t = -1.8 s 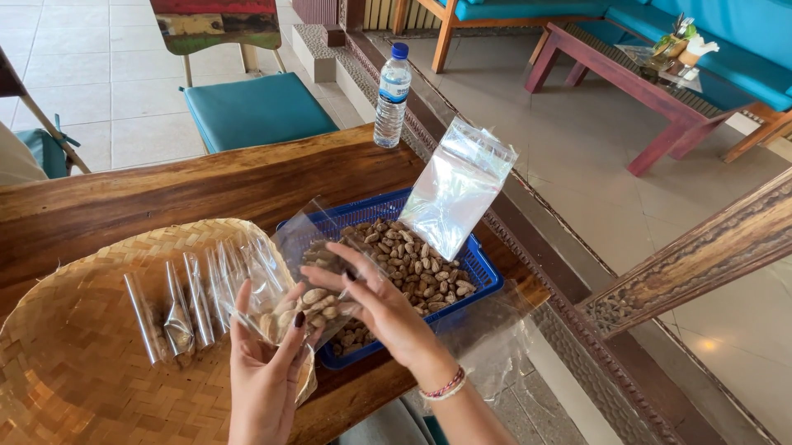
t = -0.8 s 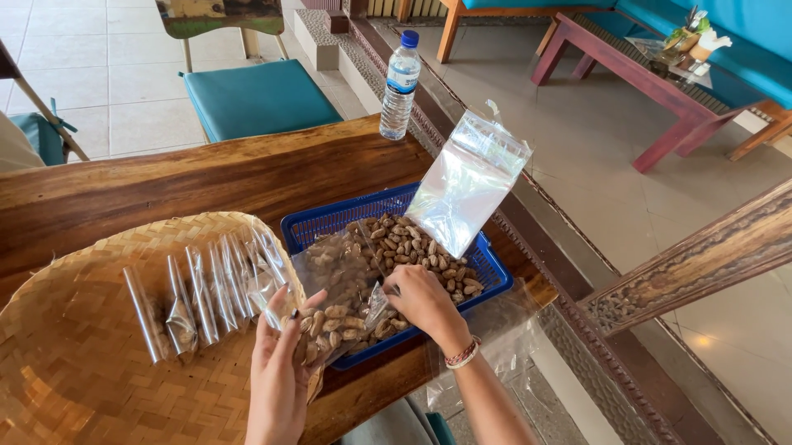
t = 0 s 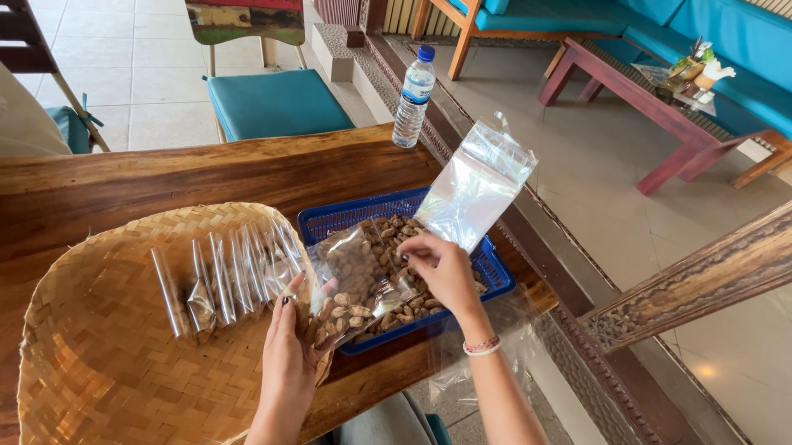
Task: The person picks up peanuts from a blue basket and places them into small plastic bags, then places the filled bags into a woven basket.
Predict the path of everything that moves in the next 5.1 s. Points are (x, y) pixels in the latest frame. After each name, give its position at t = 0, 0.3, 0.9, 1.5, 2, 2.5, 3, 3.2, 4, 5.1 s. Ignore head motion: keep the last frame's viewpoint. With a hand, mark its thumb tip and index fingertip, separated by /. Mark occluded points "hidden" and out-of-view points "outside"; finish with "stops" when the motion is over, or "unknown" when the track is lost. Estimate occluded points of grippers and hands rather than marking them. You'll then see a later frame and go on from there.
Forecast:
peanut in shell: (403, 255) (391, 252) (358, 270) hidden hidden hidden hidden hidden hidden hidden
peanut in shell: hidden hidden hidden hidden hidden (400, 259) (386, 243) (376, 260) hidden hidden
right hand: (407, 259)/(400, 248) (396, 256)/(396, 229) (360, 268)/(349, 247) (419, 253)/(413, 241) (412, 281)/(406, 271) (408, 260)/(408, 257) (399, 249)/(394, 238) (380, 266)/(376, 256) (356, 281)/(363, 274) (364, 281)/(342, 285)

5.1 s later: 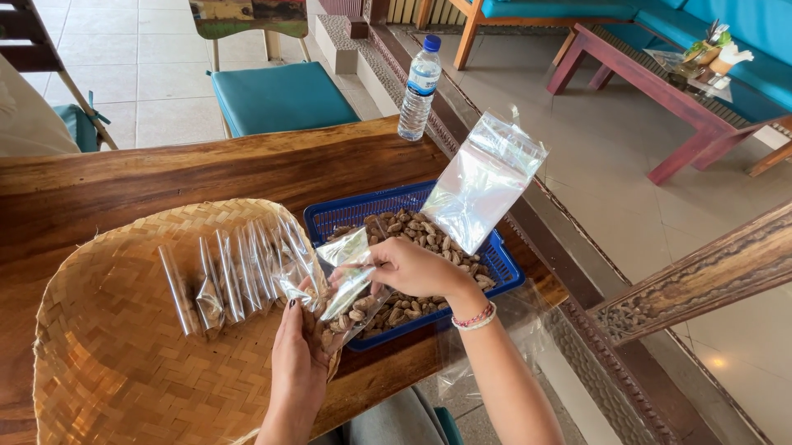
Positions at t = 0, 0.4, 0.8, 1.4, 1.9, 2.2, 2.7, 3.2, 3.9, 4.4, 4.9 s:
clear plastic bag of peanuts: (344, 287) (356, 282) (359, 283) (352, 282) (358, 283) (363, 281) (358, 288) (352, 284) stops
peanut in shell: hidden hidden hidden hidden (414, 238) (420, 224) (371, 272) hidden hidden hidden hidden
peanut in shell: hidden hidden hidden hidden hidden hidden hidden hidden hidden (408, 230) (377, 258)
right hand: (365, 277)/(342, 281) (426, 236)/(411, 226) (422, 269)/(415, 255) (416, 276)/(409, 265) (420, 239)/(413, 229) (420, 230)/(420, 224) (374, 272)/(373, 260) (407, 249)/(397, 237) (414, 279)/(398, 269) (414, 233)/(411, 219) (384, 261)/(383, 251)

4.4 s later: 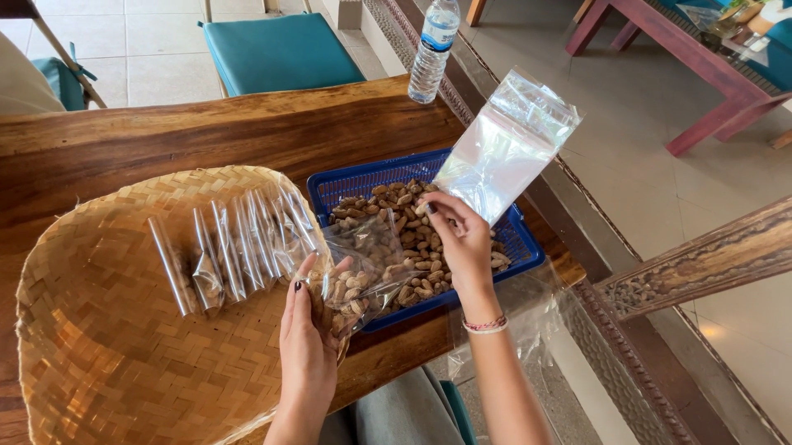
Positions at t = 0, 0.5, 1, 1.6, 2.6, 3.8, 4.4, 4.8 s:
peanut in shell: (422, 209) (388, 240) (381, 257) (389, 233) (366, 279) hidden hidden hidden
right hand: (429, 213)/(425, 197) (395, 244)/(395, 233) (385, 255)/(384, 240) (394, 237)/(398, 223) (382, 274)/(376, 266) (392, 256)/(382, 249) (403, 274)/(393, 242) (414, 273)/(399, 262)

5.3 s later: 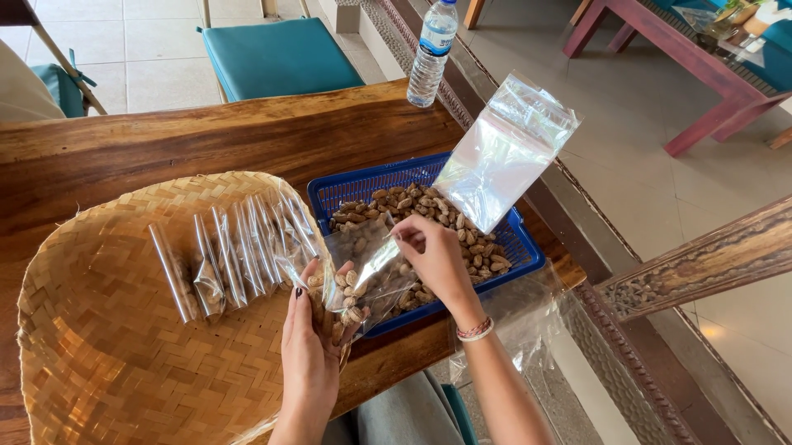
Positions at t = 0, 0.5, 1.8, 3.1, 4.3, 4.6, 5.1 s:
peanut in shell: (397, 235) (419, 220) (372, 267) hidden hidden hidden hidden
peanut in shell: hidden hidden hidden hidden (397, 229) (394, 233) (381, 244)
right hand: (397, 243)/(394, 232) (432, 220)/(436, 207) (381, 270)/(374, 264) (398, 257)/(393, 246) (404, 234)/(400, 222) (399, 238)/(398, 225) (388, 249)/(380, 237)

